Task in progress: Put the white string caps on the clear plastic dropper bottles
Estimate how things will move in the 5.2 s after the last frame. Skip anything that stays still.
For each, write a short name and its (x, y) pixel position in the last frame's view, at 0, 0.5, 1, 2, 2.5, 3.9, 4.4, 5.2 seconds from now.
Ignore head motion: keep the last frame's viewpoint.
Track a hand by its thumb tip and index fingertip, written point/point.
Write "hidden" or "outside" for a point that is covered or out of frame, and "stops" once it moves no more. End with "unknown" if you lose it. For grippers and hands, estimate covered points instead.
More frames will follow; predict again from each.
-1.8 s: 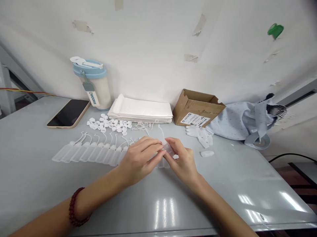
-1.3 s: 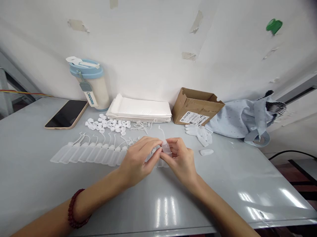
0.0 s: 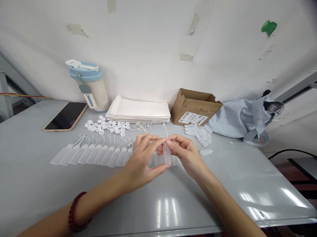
clear plastic dropper bottle: (167, 155) (177, 155) (189, 152) (187, 157) (188, 157) (190, 158) (188, 156) (186, 157)
white string cap: (167, 135) (178, 136) (189, 139) hidden hidden (186, 145) stops
left hand: (166, 162)/(169, 141) (175, 163)/(177, 144) (189, 159)/(186, 146) (188, 163)/(183, 152) (188, 165)/(182, 152) (182, 153)/(178, 139) (182, 152)/(178, 138) (181, 150)/(178, 136)
right hand: (168, 140)/(163, 144) (176, 144)/(176, 145) (192, 141)/(188, 148) (192, 150)/(197, 160) (192, 150)/(196, 160) (193, 167)/(185, 148) (191, 164)/(183, 149) (189, 166)/(182, 149)

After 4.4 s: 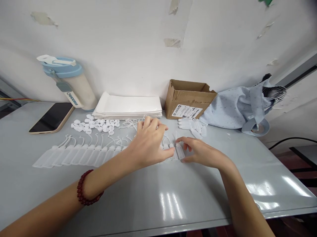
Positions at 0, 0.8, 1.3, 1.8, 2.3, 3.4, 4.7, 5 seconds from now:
clear plastic dropper bottle: hidden hidden hidden (200, 146) (188, 129) (164, 136) (167, 147) (166, 157)
white string cap: hidden hidden hidden hidden hidden (125, 116) (151, 144) (156, 150)
left hand: (171, 147)/(167, 133) (170, 146)/(167, 131) (159, 132)/(158, 123) (122, 128)/(126, 129) (128, 126)/(133, 124) (121, 112)/(124, 114) (148, 146)/(151, 145) (152, 150)/(155, 150)
right hand: (183, 160)/(176, 143) (180, 161)/(174, 144) (189, 156)/(184, 139) (204, 149)/(197, 147) (187, 131)/(188, 129) (168, 140)/(172, 134) (163, 150)/(162, 150) (160, 154)/(159, 156)

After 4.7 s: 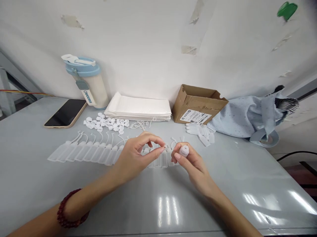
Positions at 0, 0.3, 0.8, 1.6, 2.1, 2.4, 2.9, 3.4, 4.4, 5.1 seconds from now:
clear plastic dropper bottle: (184, 151) (183, 162) (179, 164) (184, 161) (188, 154) (185, 154) (176, 159) (175, 162) (177, 156) (172, 161)
white string cap: (165, 147) (169, 153) (169, 156) (170, 154) (172, 152) (172, 151) (162, 146) (165, 147) (175, 140) (172, 140)
left hand: (162, 149)/(165, 148) (165, 153)/(169, 153) (164, 152)/(167, 154) (164, 153)/(165, 157) (167, 156)/(171, 159) (169, 155)/(176, 153) (169, 157)/(177, 157) (168, 156)/(177, 156) (169, 162)/(180, 151) (169, 163)/(174, 151)
right hand: (175, 154)/(174, 154) (173, 158)/(171, 160) (173, 160)/(173, 165) (174, 155)/(178, 165) (175, 151)/(174, 153) (173, 150)/(171, 153) (164, 157)/(162, 162) (163, 160)/(159, 161) (169, 160)/(168, 149) (176, 149)/(171, 152)

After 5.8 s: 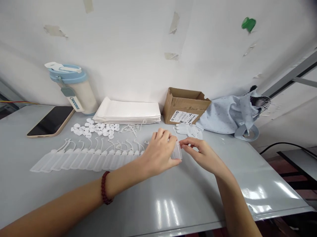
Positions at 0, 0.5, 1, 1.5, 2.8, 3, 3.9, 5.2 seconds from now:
clear plastic dropper bottle: (177, 151) (184, 155) (183, 156) (183, 157) (185, 154) (183, 155) (181, 155) (180, 156)
white string cap: (176, 136) hidden hidden hidden (179, 141) (177, 141) (177, 142) (175, 143)
left hand: (180, 160)/(175, 145) (185, 159)/(179, 150) (183, 161)/(177, 152) (184, 164)/(177, 153) (158, 185)/(160, 168) (157, 182)/(158, 165) (155, 179)/(156, 162) (135, 119)/(134, 118)
right hand: (183, 145)/(176, 146) (189, 149)/(180, 151) (188, 151)/(181, 157) (188, 151)/(184, 159) (187, 163)/(180, 148) (184, 162)/(178, 148) (184, 165)/(177, 147) (184, 137)/(183, 132)

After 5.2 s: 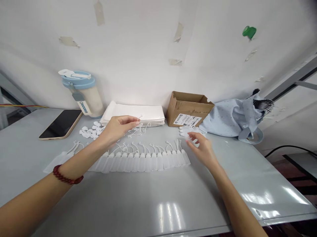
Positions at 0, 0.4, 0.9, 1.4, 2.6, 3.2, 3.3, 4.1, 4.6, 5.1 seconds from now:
clear plastic dropper bottle: (191, 139) (172, 147) (177, 146) (145, 151) (141, 169) (138, 176) (134, 183) (117, 194) (117, 192) (115, 196)
white string cap: (140, 118) (133, 124) (125, 125) (137, 139) (141, 153) (141, 153) (139, 158) (120, 173) (120, 172) (118, 174)
left hand: (141, 122)/(140, 122) (131, 124)/(134, 125) (130, 127)/(127, 131) (134, 136)/(138, 142) (141, 162)/(144, 162) (140, 185)/(146, 163) (138, 193)/(142, 168) (117, 205)/(120, 185) (115, 207)/(120, 180) (114, 178)/(116, 167)
right hand: (188, 140)/(187, 135) (173, 148)/(170, 143) (174, 146)/(173, 140) (148, 153)/(146, 139) (145, 169)/(141, 157) (142, 170)/(140, 165) (139, 175)/(137, 171) (125, 202)/(120, 190) (125, 201)/(122, 187) (140, 177)/(137, 177)

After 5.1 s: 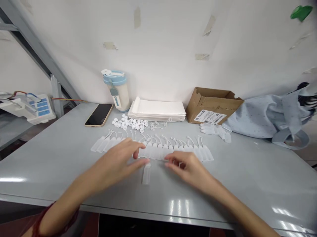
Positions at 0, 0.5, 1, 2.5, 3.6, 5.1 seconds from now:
clear plastic dropper bottle: hidden (209, 131) (209, 131) (176, 149) (176, 151) (178, 153)
left hand: (147, 160)/(145, 152) (151, 128)/(154, 128) (149, 127)/(150, 130) (172, 146)/(174, 145) (176, 153)/(179, 142) (175, 158)/(182, 147)
right hand: (167, 163)/(163, 163) (217, 127)/(213, 126) (211, 134)/(205, 130) (178, 153)/(173, 142) (180, 152)/(177, 143) (183, 145)/(179, 144)

